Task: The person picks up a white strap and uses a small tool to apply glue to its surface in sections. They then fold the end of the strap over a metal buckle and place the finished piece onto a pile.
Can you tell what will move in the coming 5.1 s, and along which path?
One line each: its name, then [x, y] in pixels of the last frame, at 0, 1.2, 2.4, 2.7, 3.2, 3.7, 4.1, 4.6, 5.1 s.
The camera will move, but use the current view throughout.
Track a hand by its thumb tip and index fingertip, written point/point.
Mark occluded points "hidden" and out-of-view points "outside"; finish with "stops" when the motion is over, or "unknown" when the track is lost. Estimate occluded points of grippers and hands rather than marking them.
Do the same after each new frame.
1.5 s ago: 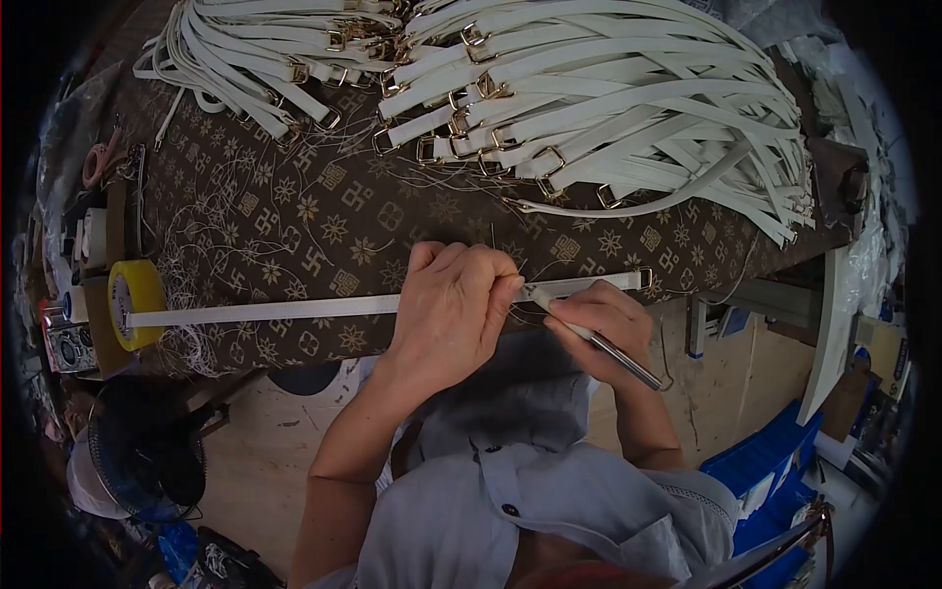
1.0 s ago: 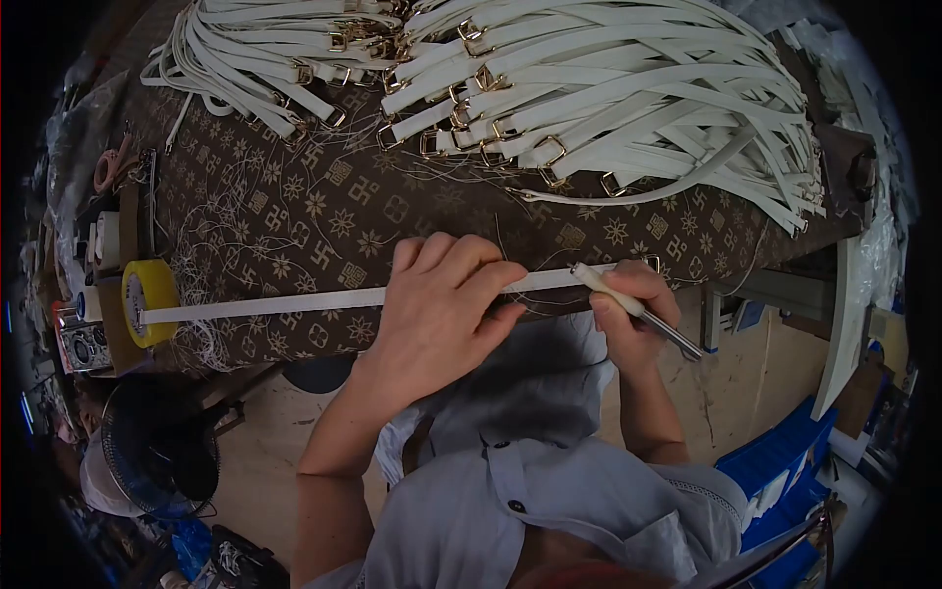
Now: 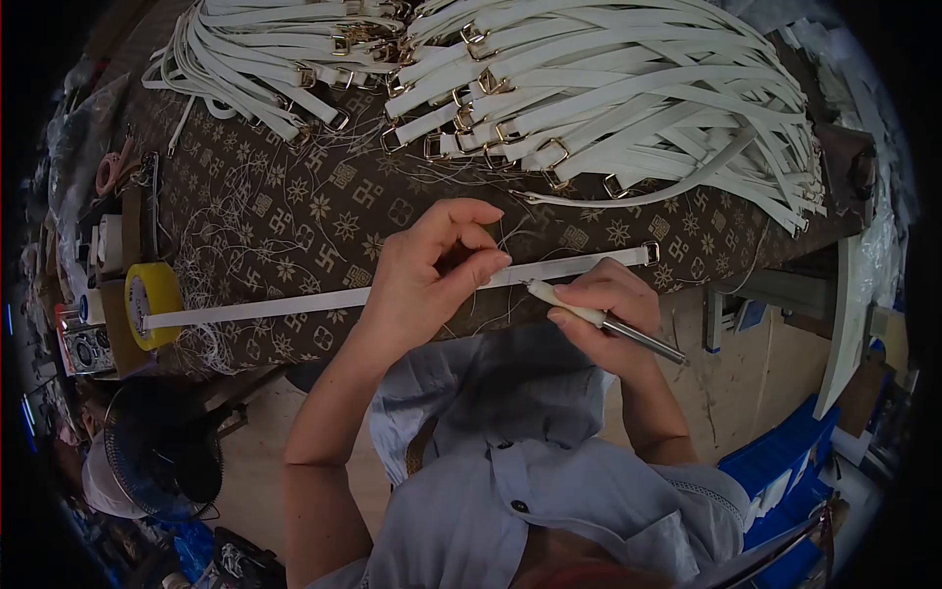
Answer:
small metal glue tool with white tip: [606, 321] [604, 284] [608, 295] [584, 311] [580, 313] [577, 313] [578, 314] [578, 314] [607, 302]
white strap with gold buckles: [359, 297] [404, 294] [353, 302] [353, 300] [356, 300] [356, 300] [356, 300] [356, 299] [415, 291]
left hand: [495, 259]/[490, 217] [467, 456]/[486, 433] [464, 295]/[465, 286] [470, 276]/[466, 266] [473, 275]/[468, 264] [473, 275]/[469, 264] [473, 274]/[471, 261] [475, 274]/[468, 264] [436, 269]/[422, 233]
right hand: [550, 315]/[559, 291] [552, 270]/[558, 246] [552, 290]/[560, 267] [533, 309]/[536, 288] [530, 309]/[528, 287] [524, 309]/[525, 285] [526, 307]/[523, 284] [526, 307]/[523, 284] [547, 300]/[556, 275]

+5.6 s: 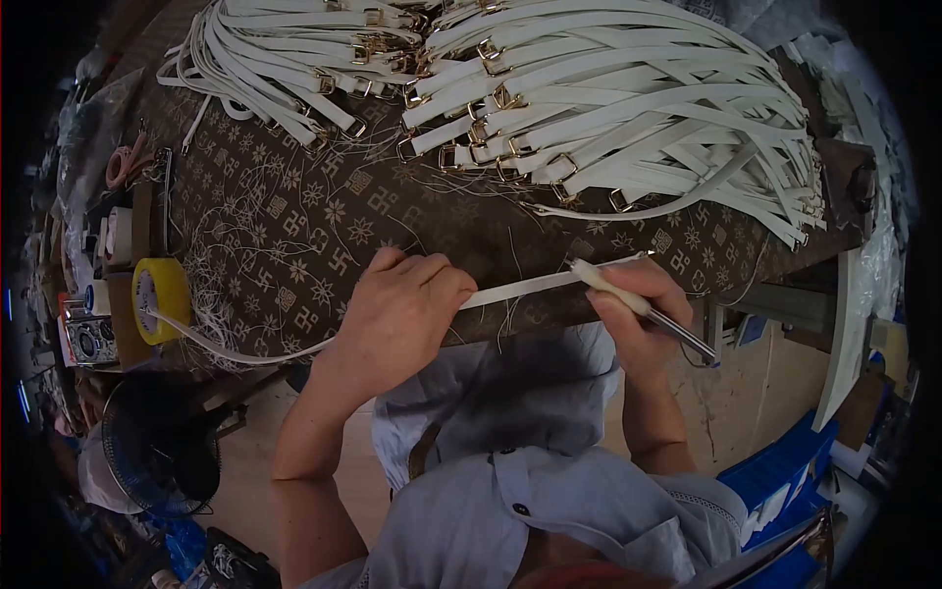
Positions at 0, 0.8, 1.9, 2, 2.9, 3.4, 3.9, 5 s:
small metal glue tool with white tip: [645, 309] [596, 316] [579, 320] [577, 321] [662, 283] [653, 273] stops
white strap with gold buckles: [474, 299] [362, 299] [364, 299] [364, 300] [406, 294] [361, 304] [362, 303] [415, 303]
left hand: [454, 306]/[458, 298] [489, 287]/[482, 282] [489, 283]/[476, 278] [491, 281]/[477, 278] [524, 309]/[531, 290] [530, 287]/[531, 281] [531, 290]/[529, 269] [520, 415]/[548, 397]
right hand: [588, 298]/[604, 271] [545, 312]/[548, 291] unknown

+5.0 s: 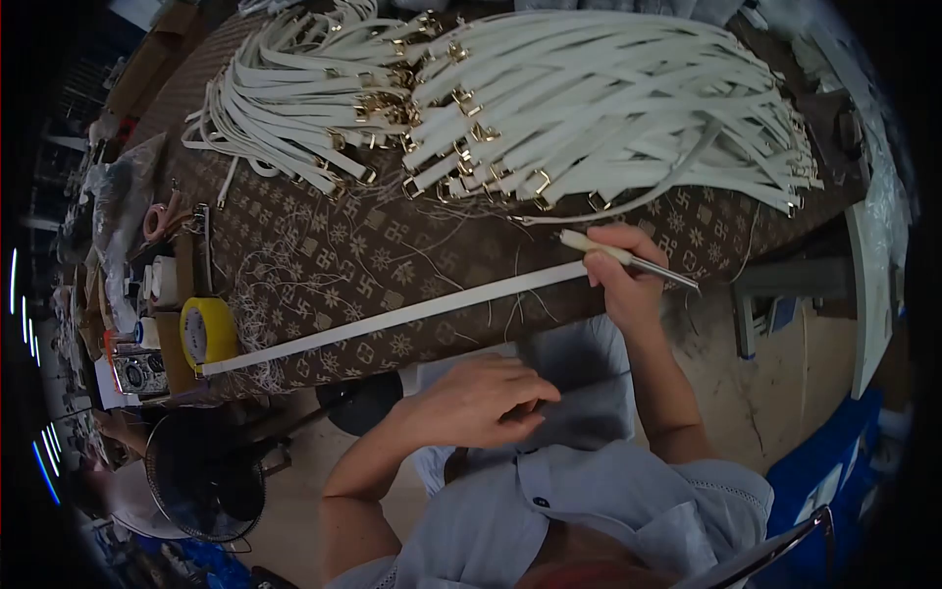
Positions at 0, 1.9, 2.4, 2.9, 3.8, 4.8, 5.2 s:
small metal glue tool with white tip: [629, 259] [593, 305] [593, 306] [593, 307] [638, 273] [801, 237] [802, 219]
white strap with gold buckles: [427, 309] [409, 309] [409, 309] [409, 310] [386, 317] [475, 297] [473, 258]
right hand: [583, 257]/[589, 232] [552, 308]/[551, 289] [551, 308]/[551, 289] [551, 307]/[550, 288] [597, 276]/[604, 255] [778, 184]/[789, 170] [781, 176]/[789, 163]

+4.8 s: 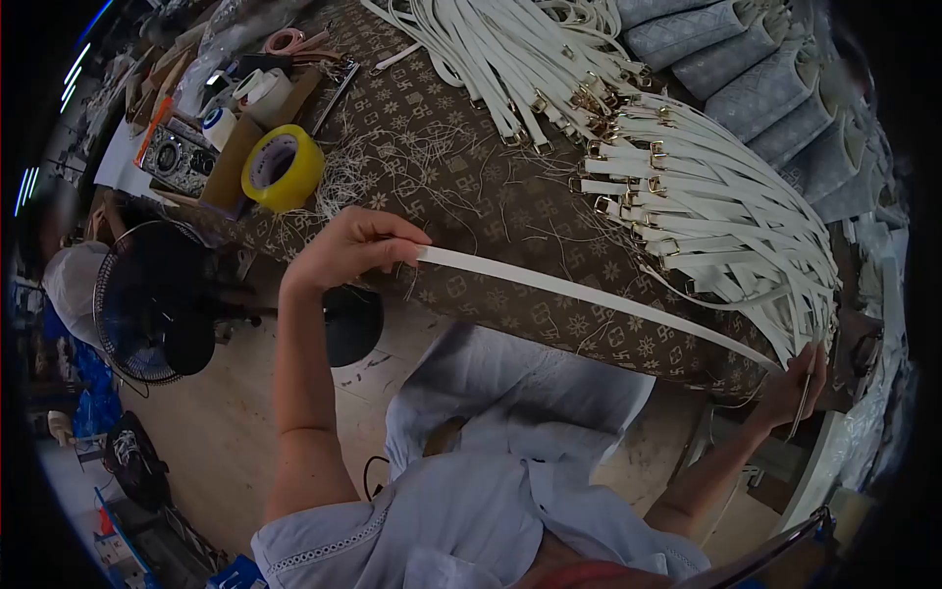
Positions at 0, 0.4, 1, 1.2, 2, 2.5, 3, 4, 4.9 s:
small metal glue tool with white tip: [805, 392] [810, 382] [895, 290] [871, 306] [818, 343] [806, 412] [717, 362] [712, 343] [688, 346]
white strap with gold buckles: [603, 299] [614, 270] [791, 170] [783, 146] hidden hidden hidden hidden hidden
white strap with gold buckles: hidden hidden hidden hidden hidden [633, 282] [560, 283] [613, 282] [521, 262]
left hand: [416, 239]/[423, 245] [421, 205]/[440, 218] [639, 94]/[643, 87] [628, 108]/[636, 87] [613, 141]/[615, 133] [599, 228]/[574, 219] [454, 210]/[431, 212] [603, 274]/[591, 274] [586, 323]/[605, 294]
right hand: [810, 349]/[820, 344] [813, 346]/[821, 341] [895, 257]/[898, 244] [872, 261]/[885, 252] [809, 307]/[826, 300] [802, 368]/[820, 365] [703, 328]/[722, 319] [693, 318]/[709, 305] [665, 324]/[677, 309]

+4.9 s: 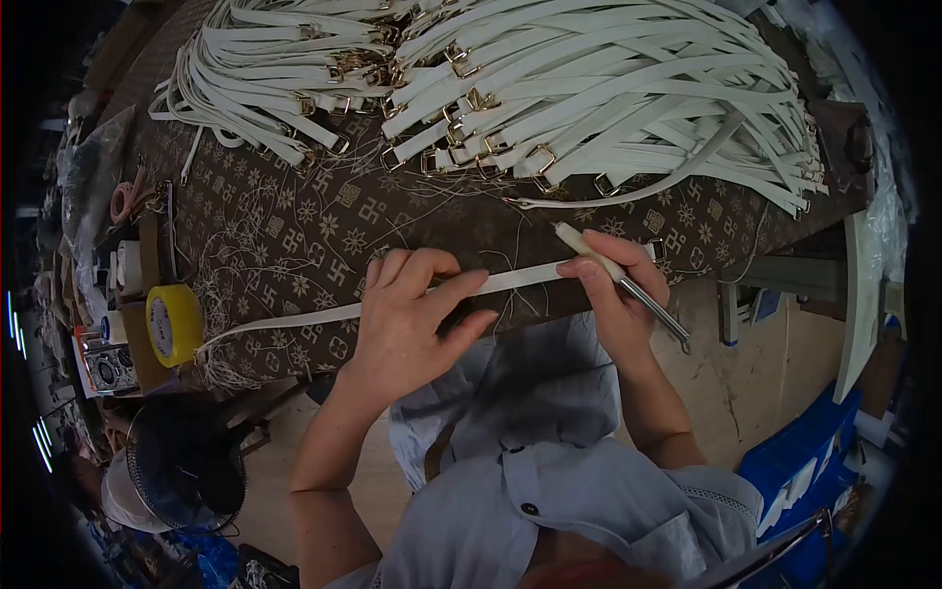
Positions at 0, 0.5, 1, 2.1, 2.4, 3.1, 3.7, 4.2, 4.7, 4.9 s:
small metal glue tool with white tip: [623, 280] [623, 277] [626, 278] [626, 277] [627, 276] [611, 306] [589, 308] stops
white strap with gold buckles: [353, 311] [381, 305] [380, 313] [454, 298] [322, 332] [374, 328] stops
left hand: [476, 317]/[479, 272] [510, 303]/[512, 276] [499, 280]/[488, 278] [472, 259]/[470, 238] [497, 287]/[508, 268] [489, 281]/[481, 272] stops
right hand: [578, 266]/[585, 238] [578, 266]/[589, 235] [579, 266]/[589, 236] [579, 264]/[587, 235] [582, 262]/[589, 235] [553, 310]/[556, 282] [538, 310]/[541, 293] [536, 311]/[539, 292] stops

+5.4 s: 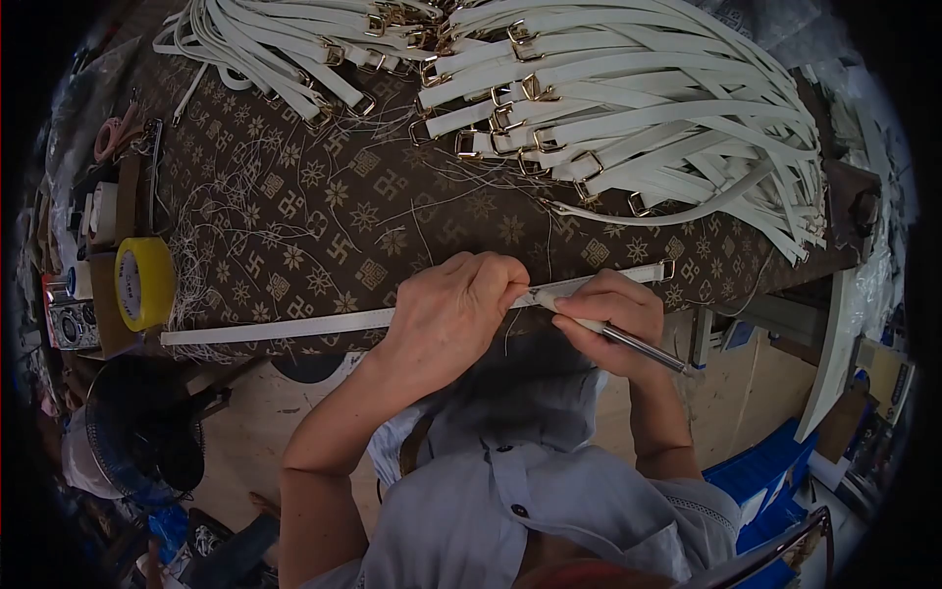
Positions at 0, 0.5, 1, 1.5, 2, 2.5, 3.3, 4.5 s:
small metal glue tool with white tip: [608, 331] [633, 318] [656, 305] [650, 308] [660, 302] [650, 304] [596, 326] [589, 327]
white strap with gold buckles: [384, 318] [385, 318] [390, 316] [383, 318] [406, 312] [375, 317] [361, 315] [359, 316]
left hand: [516, 289]/[508, 276] [515, 287]/[507, 274] [530, 313]/[531, 295] [518, 300]/[514, 279] [548, 322]/[556, 303] [518, 277]/[515, 265] [505, 264]/[512, 241] [509, 268]/[513, 246]

